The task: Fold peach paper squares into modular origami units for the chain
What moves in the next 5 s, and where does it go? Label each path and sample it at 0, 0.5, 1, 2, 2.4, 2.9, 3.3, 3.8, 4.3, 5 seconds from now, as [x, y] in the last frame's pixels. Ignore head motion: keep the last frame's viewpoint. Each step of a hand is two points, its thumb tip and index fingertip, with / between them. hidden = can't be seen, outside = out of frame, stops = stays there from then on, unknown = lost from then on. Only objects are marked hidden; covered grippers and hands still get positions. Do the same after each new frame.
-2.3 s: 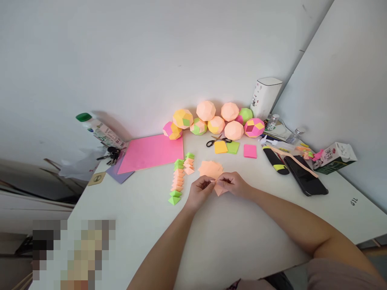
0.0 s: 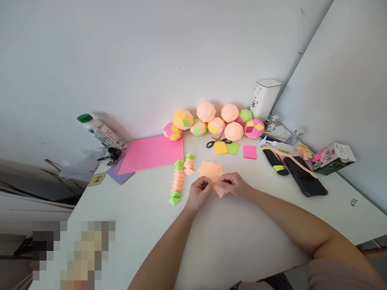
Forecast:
left hand: [212, 184]/[211, 186] [214, 181]/[211, 177] [213, 181]/[209, 177] [210, 181]/[208, 180] [211, 181]/[207, 180] [208, 182]/[209, 180] [208, 180]/[212, 176] stops
right hand: [219, 183]/[220, 188] [218, 182]/[218, 184] [218, 184]/[219, 185] [221, 179]/[219, 182] [219, 181]/[222, 183] [217, 187]/[215, 176] [218, 185]/[218, 179] [218, 182]/[217, 181] stops

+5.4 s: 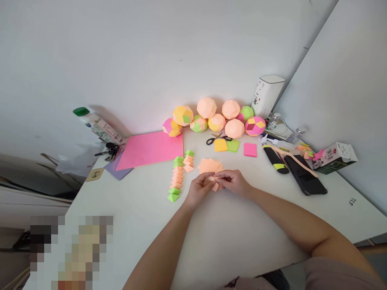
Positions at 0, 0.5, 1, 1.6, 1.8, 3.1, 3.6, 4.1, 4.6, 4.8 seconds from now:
left hand: [214, 182]/[214, 174] [214, 181]/[214, 174] [212, 179]/[213, 173] [213, 182]/[215, 172] [215, 182]/[215, 173] [214, 181]/[214, 175] [214, 181]/[214, 182] stops

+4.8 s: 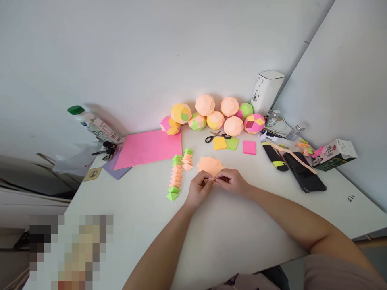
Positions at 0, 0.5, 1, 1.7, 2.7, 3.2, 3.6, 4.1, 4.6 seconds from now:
left hand: [214, 179]/[213, 182] [214, 179]/[209, 184] [214, 179]/[213, 184] [210, 175]/[210, 185] [213, 179]/[212, 171] [214, 179]/[212, 171] [214, 179]/[212, 174] [214, 179]/[216, 181] [214, 178]/[213, 180]
right hand: [217, 180]/[218, 183] [218, 179]/[221, 184] [219, 178]/[225, 185] [217, 177]/[218, 177] [218, 177]/[215, 172] [218, 177]/[214, 174] [216, 181]/[213, 178] [216, 178]/[217, 178] [217, 178]/[218, 178]

